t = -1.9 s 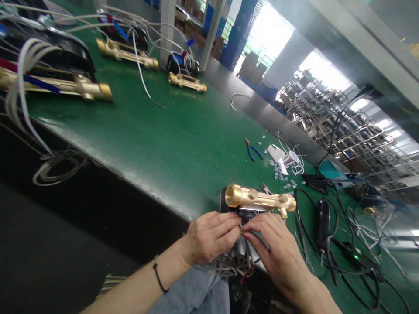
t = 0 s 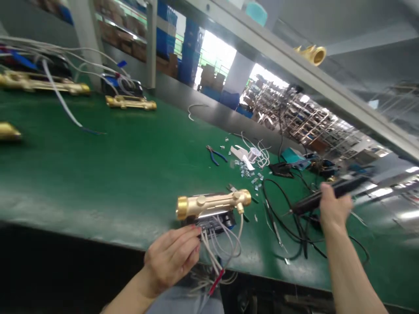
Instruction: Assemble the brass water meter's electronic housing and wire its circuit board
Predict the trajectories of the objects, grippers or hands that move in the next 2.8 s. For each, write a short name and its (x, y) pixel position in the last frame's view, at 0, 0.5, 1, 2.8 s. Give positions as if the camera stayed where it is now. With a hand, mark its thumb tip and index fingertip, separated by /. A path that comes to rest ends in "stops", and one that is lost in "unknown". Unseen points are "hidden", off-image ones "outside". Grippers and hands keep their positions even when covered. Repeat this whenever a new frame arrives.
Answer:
black electric screwdriver: hidden (287, 215) (257, 203) hidden

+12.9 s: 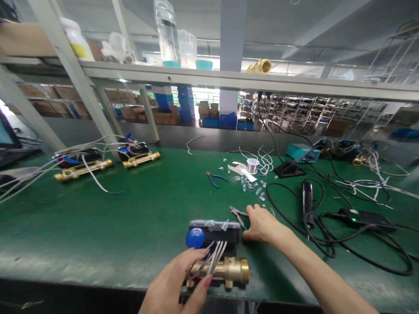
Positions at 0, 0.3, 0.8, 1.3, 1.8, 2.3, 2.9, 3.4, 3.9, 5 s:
green-handled cutting pliers: (238, 215) (249, 212) (253, 232) (244, 239) (239, 243) (238, 243) (248, 246) (238, 243) (232, 244) (219, 241)
small translucent blue seal: (225, 226) (225, 226) (226, 225) (227, 221) (226, 223) (227, 223) (218, 197) hidden hidden hidden
left hand: (205, 277)/(205, 255) (194, 233)/(201, 229) (224, 227)/(231, 224) (222, 222)/(225, 222) (226, 225)/(229, 222) (229, 223)/(228, 225) (219, 202)/(220, 205) (212, 234)/(214, 223) (210, 224)/(213, 225) (210, 221)/(208, 220)
right hand: (245, 233)/(248, 216) (260, 227)/(256, 213) (272, 252)/(256, 227) (264, 261)/(249, 232) (257, 267)/(247, 235) (255, 270)/(246, 241) (261, 268)/(253, 248) (258, 259)/(245, 236) (252, 260)/(239, 233) (236, 257)/(231, 246)

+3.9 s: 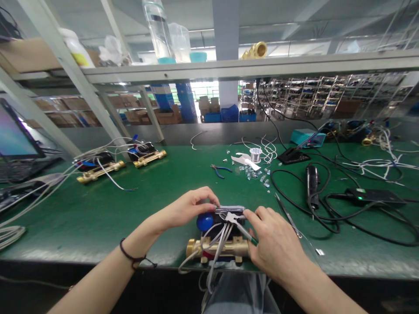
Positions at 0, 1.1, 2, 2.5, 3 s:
green-handled cutting pliers: (238, 224) (226, 222) hidden hidden (269, 230)
left hand: (216, 208)/(219, 209) (216, 205)/(214, 205) (224, 162)/(224, 165) (219, 175)/(219, 172) (225, 180)/(227, 178)
right hand: (256, 236)/(243, 214) (242, 234)/(237, 226) unknown

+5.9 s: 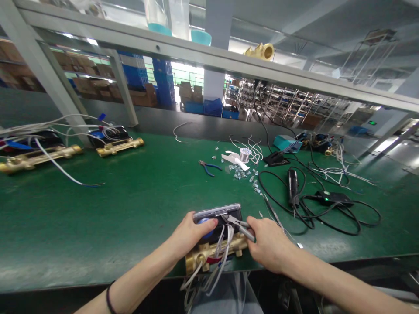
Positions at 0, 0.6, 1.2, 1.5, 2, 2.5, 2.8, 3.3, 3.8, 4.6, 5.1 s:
green-handled cutting pliers: (238, 224) (241, 198) (238, 194) stops
metal tweezers: (271, 208) (271, 201) (270, 192) (247, 209) (249, 209) (241, 205) (239, 218) (244, 212) (239, 210) (230, 213) (227, 214)
left hand: (216, 219)/(209, 218) (209, 215)/(203, 216) unknown
right hand: (250, 238)/(249, 237) (244, 206)/(248, 196) (278, 204)/(276, 202) (252, 213)/(249, 216) (247, 210)/(246, 216) (244, 206)/(245, 211) (246, 224)/(242, 219) (256, 219)/(250, 217) (250, 212)/(240, 213) (242, 224)/(233, 216) (239, 216)/(228, 216)

